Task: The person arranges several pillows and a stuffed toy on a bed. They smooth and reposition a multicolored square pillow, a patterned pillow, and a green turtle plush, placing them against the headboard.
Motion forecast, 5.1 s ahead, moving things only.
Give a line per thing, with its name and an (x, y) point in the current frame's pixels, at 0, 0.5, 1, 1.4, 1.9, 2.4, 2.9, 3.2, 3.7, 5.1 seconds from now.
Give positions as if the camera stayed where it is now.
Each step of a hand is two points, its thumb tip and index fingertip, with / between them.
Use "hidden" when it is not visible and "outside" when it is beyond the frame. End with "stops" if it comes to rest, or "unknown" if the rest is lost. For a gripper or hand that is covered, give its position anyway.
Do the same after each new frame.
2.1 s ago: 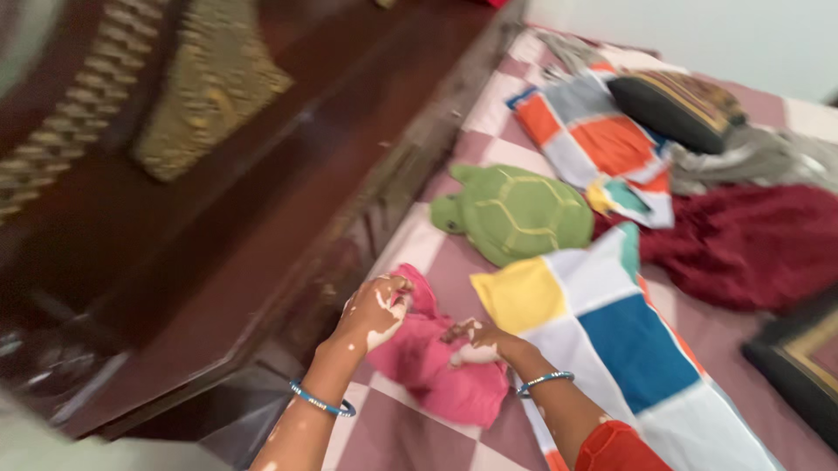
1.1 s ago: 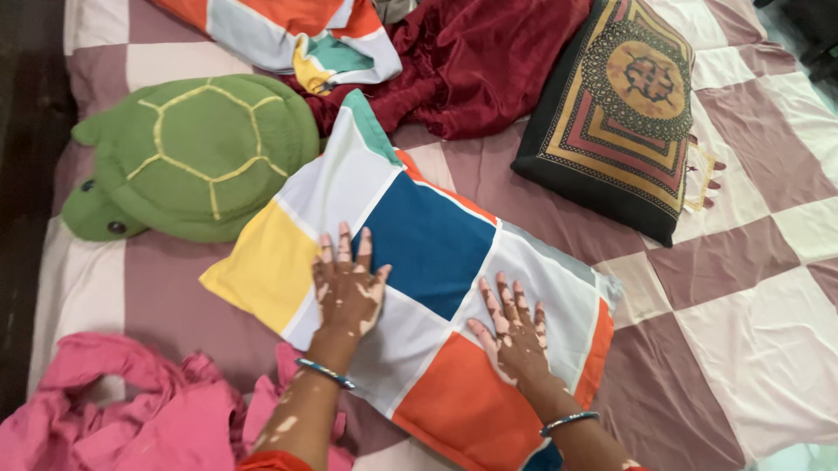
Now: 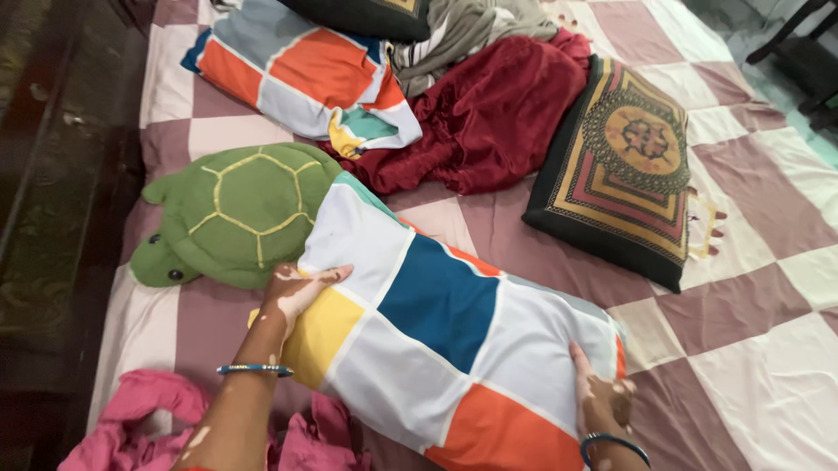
multicolored checkered pillow: (435, 338) (317, 306) outside outside outside outside outside outside outside (74, 259)
left hand: (350, 266)/(312, 271) (112, 318)/(94, 350) outside outside outside outside outside outside outside (342, 342)/(331, 315)
right hand: (570, 343)/(627, 388) (486, 198)/(557, 197) (78, 142)/(166, 72) outside outside outside outside outside/(87, 222) outside (399, 283)/(404, 274)

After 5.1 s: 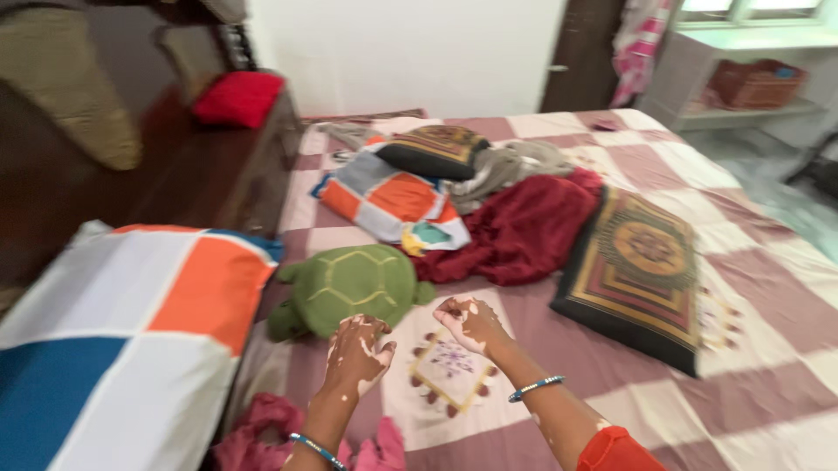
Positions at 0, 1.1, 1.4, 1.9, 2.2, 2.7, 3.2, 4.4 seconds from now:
black and gold patterned pillow: (635, 262) (635, 262) (622, 267) (617, 273) (587, 305) (498, 401) (509, 401) (509, 401)
left hand: (393, 346)/(388, 328) (620, 362)/(610, 361) (603, 364)/(588, 359) (588, 328)/(575, 332) (531, 358)/(525, 359) (387, 463)/(383, 461) (416, 407)/(380, 382) (501, 361)/(485, 339)
right hand: (436, 314)/(440, 313) (654, 367)/(663, 351) (647, 362)/(674, 366) (603, 339)/(611, 345) (562, 355)/(575, 377) (515, 416)/(515, 423) (491, 421)/(488, 406) (517, 355)/(517, 327)

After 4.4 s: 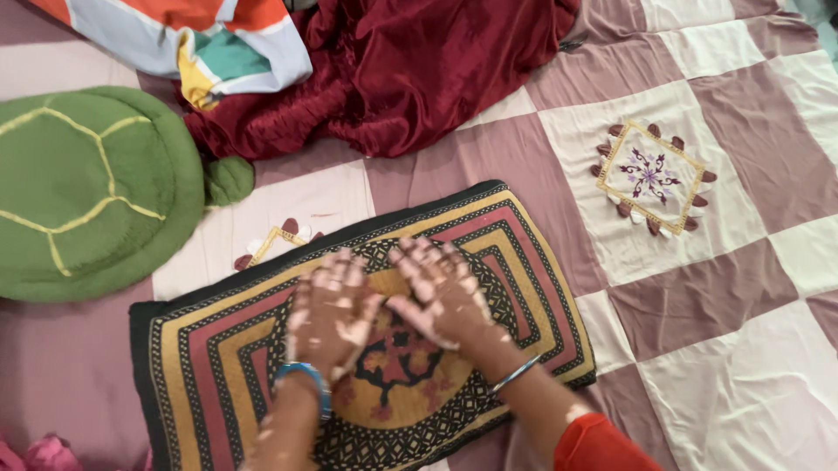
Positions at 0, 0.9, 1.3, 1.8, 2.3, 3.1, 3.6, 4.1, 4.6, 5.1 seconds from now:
black and gold patterned pillow: (380, 351) (380, 351) (380, 351) (380, 351) (380, 351) (397, 340) (359, 354) (331, 331) (345, 349) (305, 338)
left hand: (375, 301)/(357, 260) (222, 319)/(185, 300) (278, 384)/(240, 354) outside/(165, 468) outside/(363, 435) (330, 362)/(335, 359) (289, 366)/(311, 357) (289, 331)/(287, 325) (248, 350)/(242, 348) (224, 277)/(249, 279)
right hand: (397, 294)/(401, 246) (458, 233)/(474, 204) (361, 339)/(389, 298) (459, 362)/(487, 326) (421, 449)/(432, 413) (431, 378)/(406, 373) (403, 363)/(400, 346) (344, 337)/(361, 337) (410, 336)/(422, 333) (381, 278)/(379, 281)

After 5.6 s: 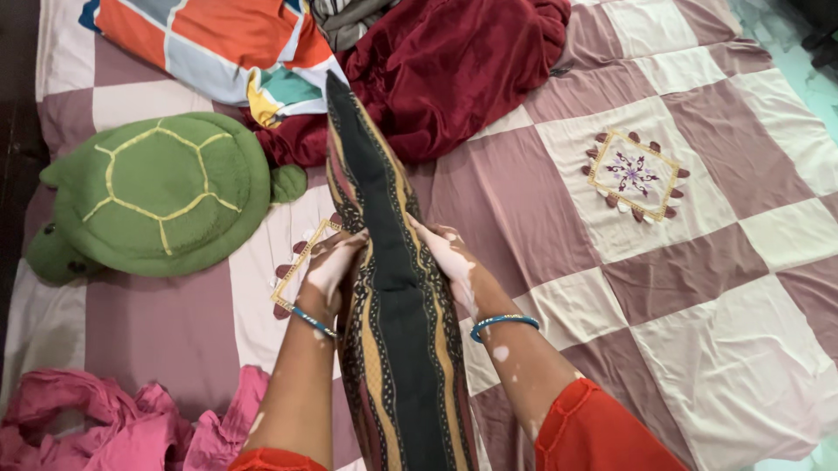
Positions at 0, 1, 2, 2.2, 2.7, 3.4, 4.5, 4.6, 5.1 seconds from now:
black and gold patterned pillow: (395, 288) (420, 188) (521, 246) (528, 233) (490, 248) (459, 314) (481, 372) (476, 371) (448, 370)
left hand: (364, 234)/(365, 237) (333, 162)/(318, 152) (464, 143)/(429, 176) (440, 140)/(425, 163) (358, 128)/(417, 191) (420, 178)/(412, 199) (436, 357)/(438, 365) (438, 355)/(439, 358) (421, 353)/(419, 357)
right hand: (411, 218)/(405, 229) (514, 126)/(507, 119) (621, 145)/(602, 159) (678, 116)/(651, 117) (614, 95)/(537, 160) (518, 173)/(526, 178) (533, 323)/(527, 329) (525, 336)/(518, 339) (493, 341)/(490, 339)

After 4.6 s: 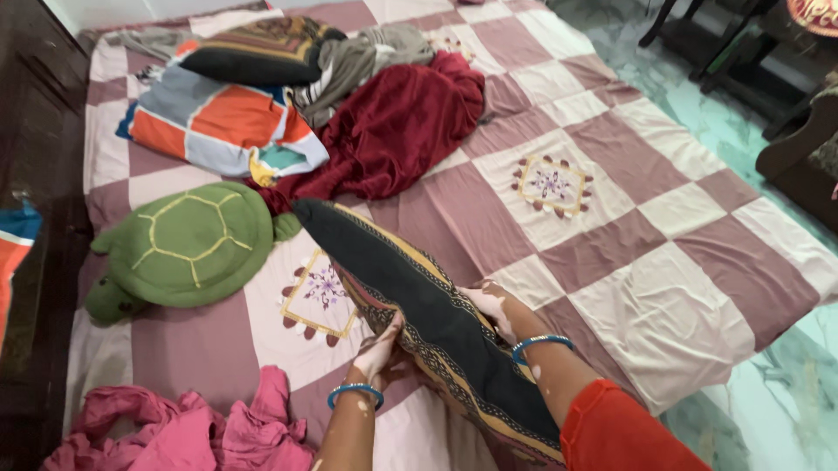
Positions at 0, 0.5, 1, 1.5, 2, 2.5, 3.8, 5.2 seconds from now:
black and gold patterned pillow: (432, 330) (414, 338) (424, 298) (381, 291) (402, 316) stops
left hand: (398, 315)/(404, 326) (391, 326)/(391, 332) (366, 280)/(356, 295) (416, 270)/(418, 265) (381, 301)/(374, 284) (361, 329)/(334, 302) (400, 348)/(375, 317) (380, 300)/(353, 276)
right hand: (462, 294)/(461, 301) (443, 305)/(445, 310) (480, 269)/(483, 281) (534, 236)/(534, 227) (427, 283)/(422, 283) (433, 298)/(435, 263) (429, 328)/(430, 290) (376, 290)/(383, 265)

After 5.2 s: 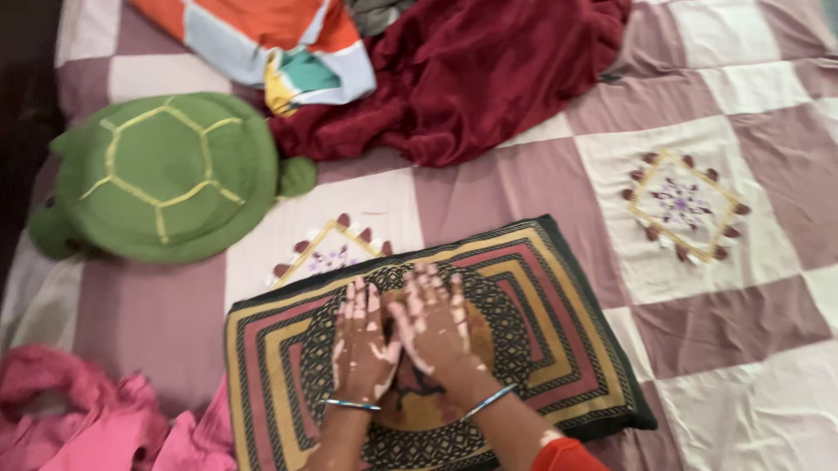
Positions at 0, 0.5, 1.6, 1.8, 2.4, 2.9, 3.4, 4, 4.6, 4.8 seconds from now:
black and gold patterned pillow: (426, 364) (426, 364) (398, 397) (405, 431) (264, 446) hidden hidden outside hidden hidden
left hand: (399, 323)/(370, 283) (277, 426)/(220, 408) (381, 451)/(400, 413) (390, 449)/(406, 393) outside/(63, 432) unknown
right hand: (397, 307)/(414, 272) (364, 418)/(356, 369) outside/(479, 438) (475, 462)/(508, 402) (432, 341)/(425, 298) unknown

